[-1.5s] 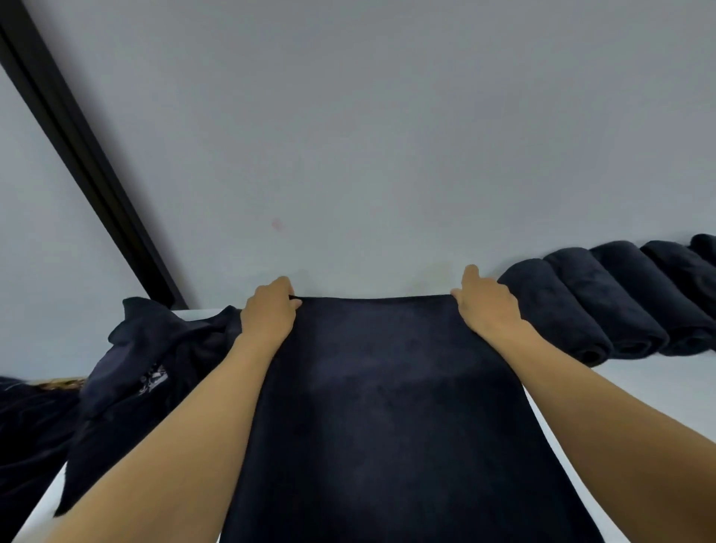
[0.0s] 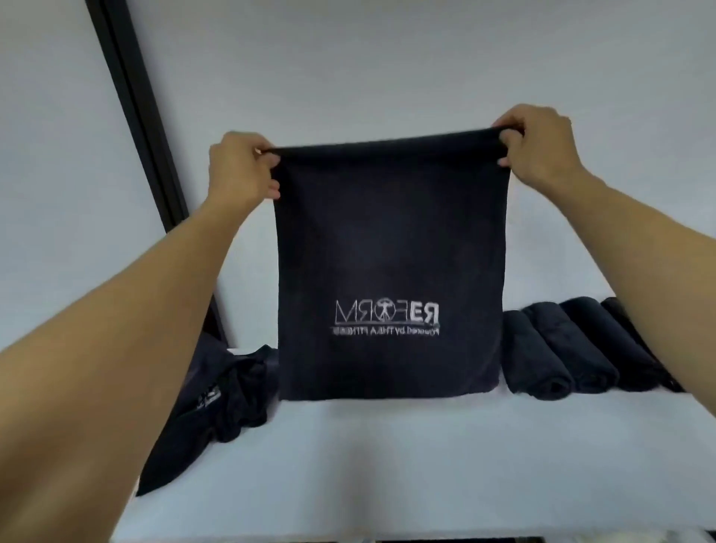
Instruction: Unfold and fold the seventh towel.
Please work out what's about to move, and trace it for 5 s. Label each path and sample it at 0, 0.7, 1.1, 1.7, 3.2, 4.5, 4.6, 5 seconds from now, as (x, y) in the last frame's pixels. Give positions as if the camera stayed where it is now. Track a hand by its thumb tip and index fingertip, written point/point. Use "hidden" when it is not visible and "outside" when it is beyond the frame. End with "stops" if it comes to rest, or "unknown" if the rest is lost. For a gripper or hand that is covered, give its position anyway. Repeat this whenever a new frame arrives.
navy towel with white logo: (389, 269) (381, 459) (388, 431) (380, 402) (429, 442) (432, 423) (434, 422) (432, 415)
left hand: (267, 160)/(276, 155) (263, 516)/(252, 529) (273, 403)/(278, 414) (296, 358)/(292, 358) (400, 541)/(407, 527) (404, 490)/(401, 478) (400, 466)/(406, 465) (388, 426)/(398, 430)
right hand: (511, 131)/(493, 132) (544, 469)/(530, 484) (519, 379)/(499, 388) (448, 343)/(446, 343) outside/(471, 501) (497, 471)/(480, 459) (495, 459)/(482, 455) (485, 443)/(475, 441)

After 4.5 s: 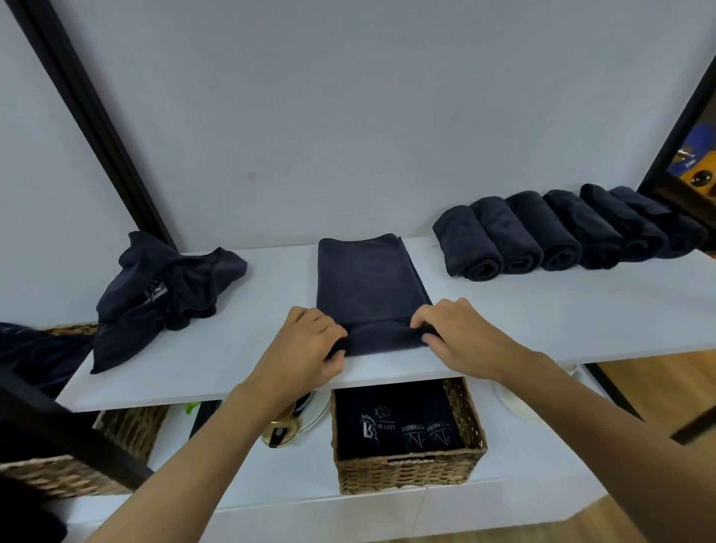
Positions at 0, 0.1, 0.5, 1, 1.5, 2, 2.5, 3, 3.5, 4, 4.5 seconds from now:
navy towel with white logo: (369, 298) (371, 296) (371, 292) (376, 287) (369, 278) (365, 266) (370, 253) (357, 247) (355, 236) (402, 251) (438, 248)
left hand: (342, 351)/(341, 344) (339, 333)/(344, 333) (331, 305)/(339, 307) (340, 333)/(343, 305) (334, 279)/(342, 280) (336, 291)/(337, 269) (347, 264)/(344, 239) (345, 234)/(346, 237) (348, 230)/(351, 226) (385, 231)/(378, 221) (422, 231)/(425, 226)
right hand: (423, 332)/(411, 325) (423, 324)/(412, 321) (415, 312)/(408, 311) (412, 305)/(405, 298) (397, 291)/(388, 279) (392, 257)/(382, 261) (377, 250)/(373, 248) (368, 248)/(367, 234) (360, 225)/(355, 224) (394, 234)/(403, 219) (430, 224)/(437, 217)

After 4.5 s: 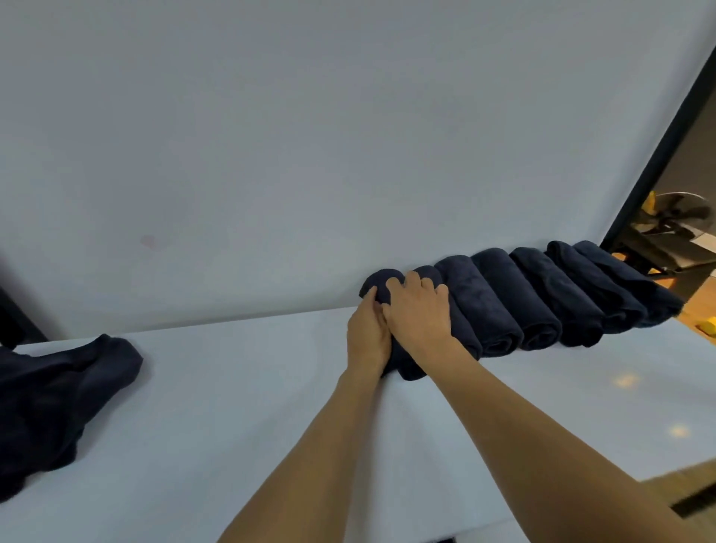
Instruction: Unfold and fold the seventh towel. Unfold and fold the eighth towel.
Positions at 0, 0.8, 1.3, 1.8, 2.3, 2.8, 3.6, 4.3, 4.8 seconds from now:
navy towel with white logo: (398, 327) (356, 334) (356, 334) (367, 327) (385, 325) (385, 324) (385, 324) (395, 330) (395, 332)
left hand: (379, 304)/(382, 294) (9, 462)/(5, 471) (217, 342)/(233, 345) (354, 315)/(347, 326) (367, 288)/(373, 309) (373, 311)/(387, 311) (372, 311)/(358, 294) (378, 328)/(384, 323) (368, 332)/(374, 336)
right hand: (388, 296)/(396, 284) (17, 469)/(16, 439) (242, 340)/(235, 322) (380, 313)/(391, 301) (374, 297)/(398, 297) (389, 301)/(391, 310) (385, 305)/(392, 301) (398, 301)/(407, 298) (385, 293)/(390, 299)

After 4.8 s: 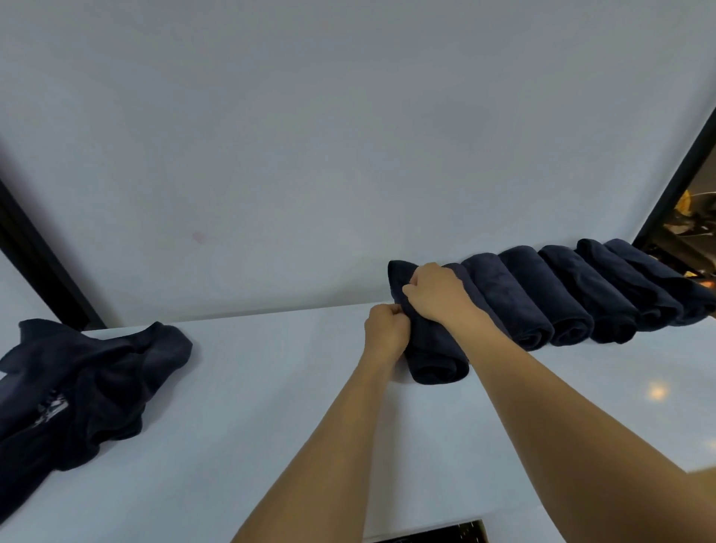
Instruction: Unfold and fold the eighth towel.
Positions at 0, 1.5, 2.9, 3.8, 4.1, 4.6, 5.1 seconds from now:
navy towel with white logo: (76, 395) (43, 402) (270, 300) (259, 243) (233, 119) outside (178, 353)
left hand: (400, 325)/(405, 329) (103, 398)/(110, 386) (77, 176)/(86, 196) (66, 148)/(50, 156) outside unknown
right hand: (416, 288)/(422, 293) (125, 377)/(103, 372) (315, 87)/(314, 101) outside outside outside outside

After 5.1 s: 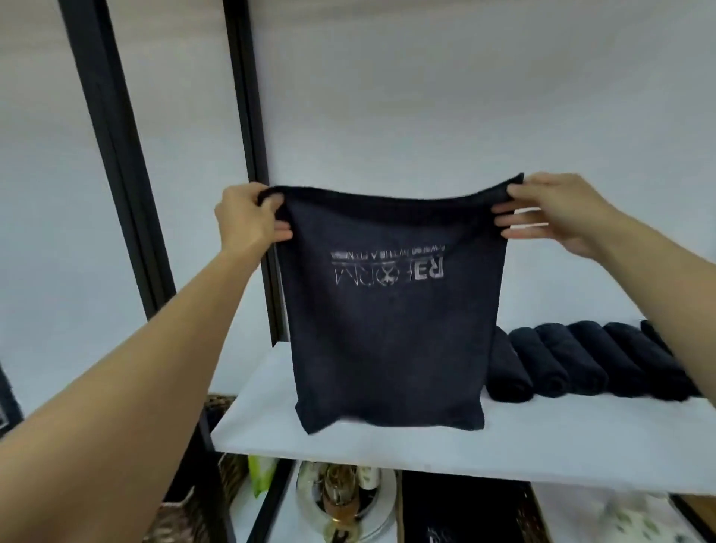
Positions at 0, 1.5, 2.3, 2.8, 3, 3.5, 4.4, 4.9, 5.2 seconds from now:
navy towel with white logo: (389, 311) (388, 410) (377, 259) (379, 309) (378, 275) (377, 406) (376, 391) (379, 392) (365, 397)
left hand: (275, 199)/(280, 200) (322, 344)/(317, 342) (286, 197)/(284, 191) (292, 229)/(287, 220) (286, 229)/(284, 226) (288, 388)/(288, 392) (373, 379)/(368, 365) (353, 402)/(356, 404) (360, 408)/(362, 400)
right hand: (508, 192)/(502, 196) (424, 349)/(429, 346) (467, 183)/(465, 177) (466, 218)/(458, 212) (476, 222)/(467, 214) (470, 391)/(462, 391) (371, 374)/(373, 361) (414, 368)/(426, 361) (406, 413)/(415, 400)

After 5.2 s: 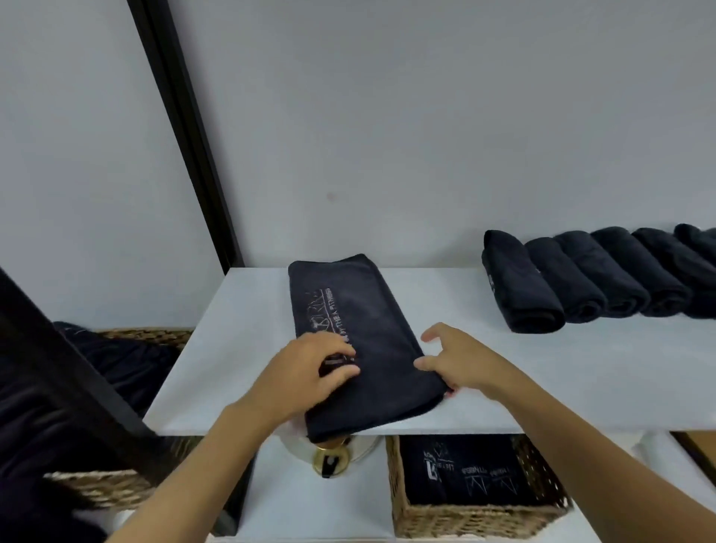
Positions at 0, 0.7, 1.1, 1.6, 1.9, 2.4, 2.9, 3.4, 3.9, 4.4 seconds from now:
navy towel with white logo: (360, 345) (353, 345) (352, 344) (351, 337) (352, 328) (354, 326) (360, 330) (365, 342) (368, 336) (366, 320)
left hand: (357, 367)/(357, 350) (313, 394)/(326, 385) (312, 384)/(318, 378) (313, 407)/(318, 383) (306, 348)/(304, 367) (308, 384)/(316, 355) (311, 338)/(317, 337) (320, 348)/(322, 348) (328, 377)/(331, 337) (328, 302)/(331, 306)
right hand: (414, 360)/(421, 339) (388, 418)/(380, 394) (400, 382)/(385, 363) (393, 399)/(386, 386) (387, 351)/(383, 346) (395, 373)/(384, 350) (399, 342)/(392, 342) (406, 357)/(398, 339) (406, 377)/(403, 342) (403, 304)/(395, 308)

